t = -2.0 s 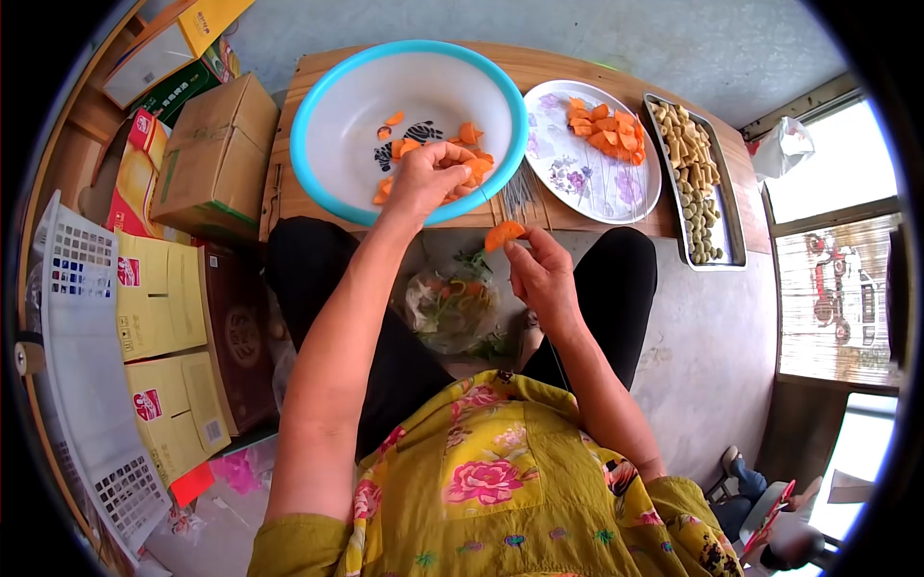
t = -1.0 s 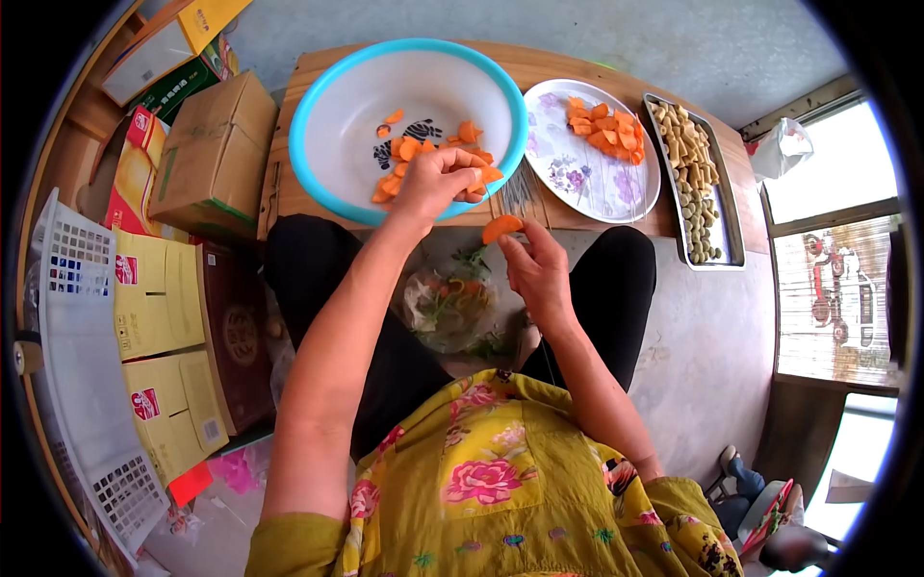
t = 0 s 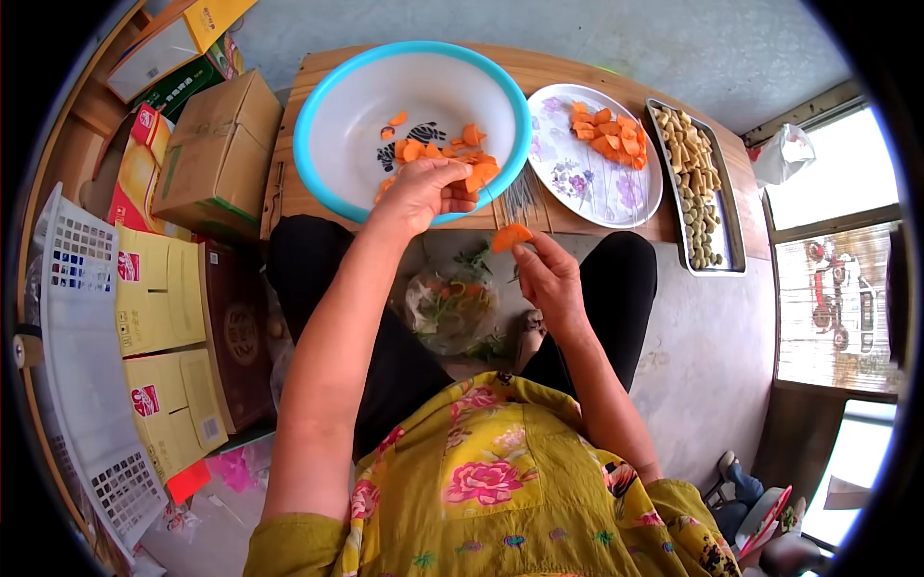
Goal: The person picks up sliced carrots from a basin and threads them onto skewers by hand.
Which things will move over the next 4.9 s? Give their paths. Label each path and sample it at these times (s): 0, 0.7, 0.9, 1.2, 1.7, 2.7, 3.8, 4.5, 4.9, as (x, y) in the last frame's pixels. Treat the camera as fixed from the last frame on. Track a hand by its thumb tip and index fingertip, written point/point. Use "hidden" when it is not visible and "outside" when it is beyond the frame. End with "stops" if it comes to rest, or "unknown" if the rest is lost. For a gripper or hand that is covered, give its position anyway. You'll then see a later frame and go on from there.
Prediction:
metal skewer with carrot slice: (511, 238) (514, 239) (511, 241) (507, 242) (508, 242) (524, 230) (550, 251) (513, 238) (501, 233)
carrot slice: (482, 175) (486, 176) (485, 177) (484, 178) (485, 181) (519, 210) (548, 234) (507, 218) (495, 212)
left hand: (466, 165)/(471, 171) (474, 167)/(475, 171) (474, 168)/(475, 171) (474, 168)/(476, 172) (476, 170)/(475, 174) (478, 174)/(481, 181) (427, 169)/(428, 158) (461, 152)/(464, 147) (462, 157)/(466, 149)
right hand: (517, 250)/(507, 238) (518, 250)/(509, 240) (517, 251)/(506, 243) (514, 249)/(500, 246) (517, 247)/(506, 250) (530, 234)/(519, 237) (555, 256)/(545, 256) (520, 245)/(507, 247) (508, 237)/(495, 243)

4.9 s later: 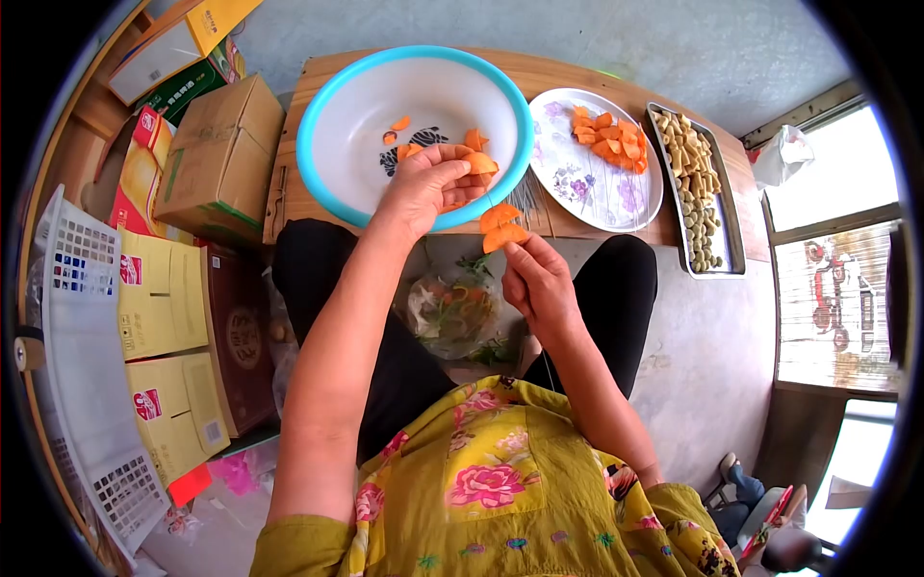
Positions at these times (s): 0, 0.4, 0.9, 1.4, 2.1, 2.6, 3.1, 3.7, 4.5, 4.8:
carrot slice: (479, 163) (480, 163) (483, 170) (485, 171) (493, 176) (484, 174) (480, 176) (486, 176) (493, 182) (497, 190)
left hand: (466, 162)/(470, 155) (466, 161)/(473, 154) (477, 166)/(479, 161) (475, 167)/(479, 163) (480, 172)/(483, 170) (473, 163)/(473, 167) (467, 163)/(472, 170) (475, 169)/(477, 174) (480, 167)/(490, 174) (486, 177)/(493, 183)

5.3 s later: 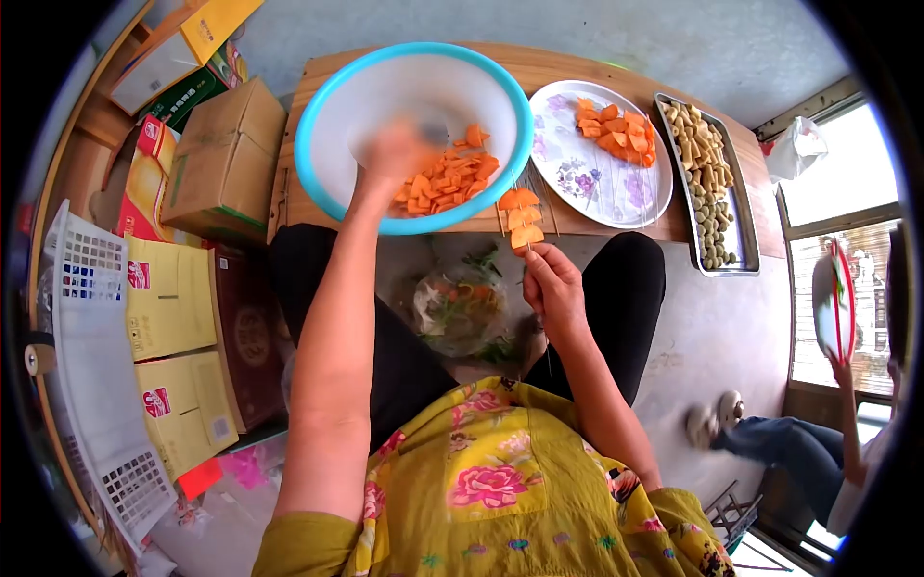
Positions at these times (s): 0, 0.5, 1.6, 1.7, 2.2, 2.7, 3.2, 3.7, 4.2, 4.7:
metal skewer with carrot slice: (527, 238) (528, 249) (493, 243) stops
carrot slice: (523, 218) (524, 230) (487, 222) stops
carrot slice: (518, 199) (519, 213) (480, 203) stops
carrot slice: hidden hidden (456, 163) (455, 164) (465, 166) (467, 169) (474, 169) stops
left hand: (415, 147)/(419, 144) (421, 181)/(424, 179) (440, 161)/(443, 154) (443, 161)/(444, 156) (450, 164)/(454, 160) (456, 168)/(458, 162) (462, 165)/(463, 160) (464, 167)/(467, 159) (463, 170)/(467, 165) (465, 173)/(468, 167)
right hand: (532, 254)/(519, 256) (533, 266)/(520, 267) (500, 248)/(489, 251) stops

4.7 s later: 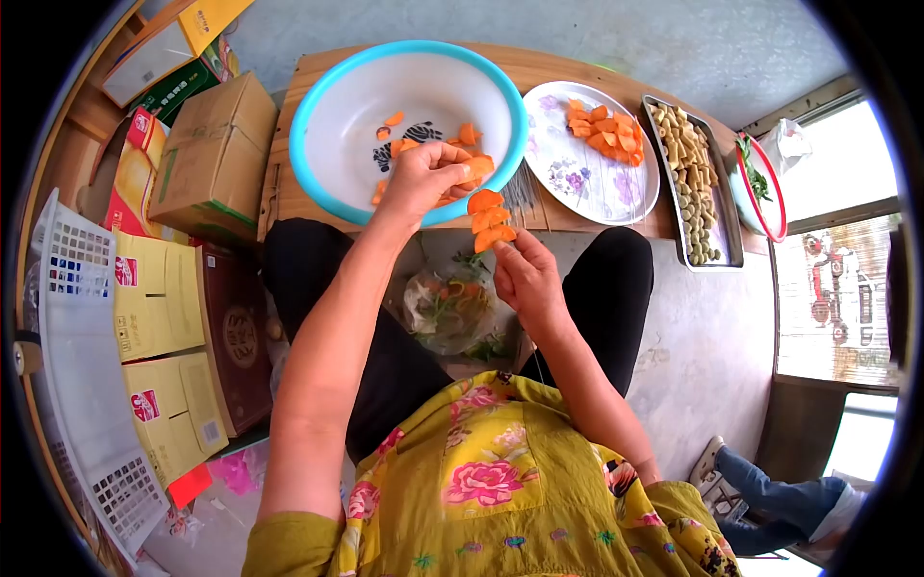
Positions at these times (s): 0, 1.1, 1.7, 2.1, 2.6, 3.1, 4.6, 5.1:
metal skewer with carrot slice: (495, 237) (500, 230) (504, 233) (505, 235) (506, 235) (502, 232) (494, 229) (488, 219)
carrot slice: (489, 219) (494, 212) (497, 216) (499, 217) (500, 216) (496, 214) (489, 210) (481, 198)
carrot slice: (484, 202) (489, 193) (488, 198) (490, 200) (492, 197) (488, 194) (482, 192) (476, 182)

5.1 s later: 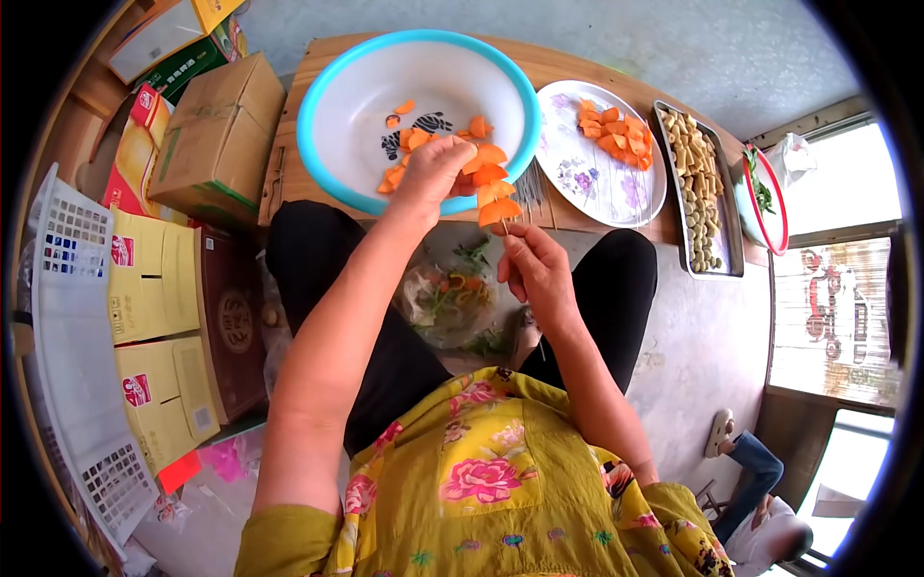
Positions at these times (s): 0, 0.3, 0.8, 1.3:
left hand: (472, 143)/(480, 152) (485, 146)/(486, 154) (504, 161)/(500, 152) (498, 183)/(504, 155)

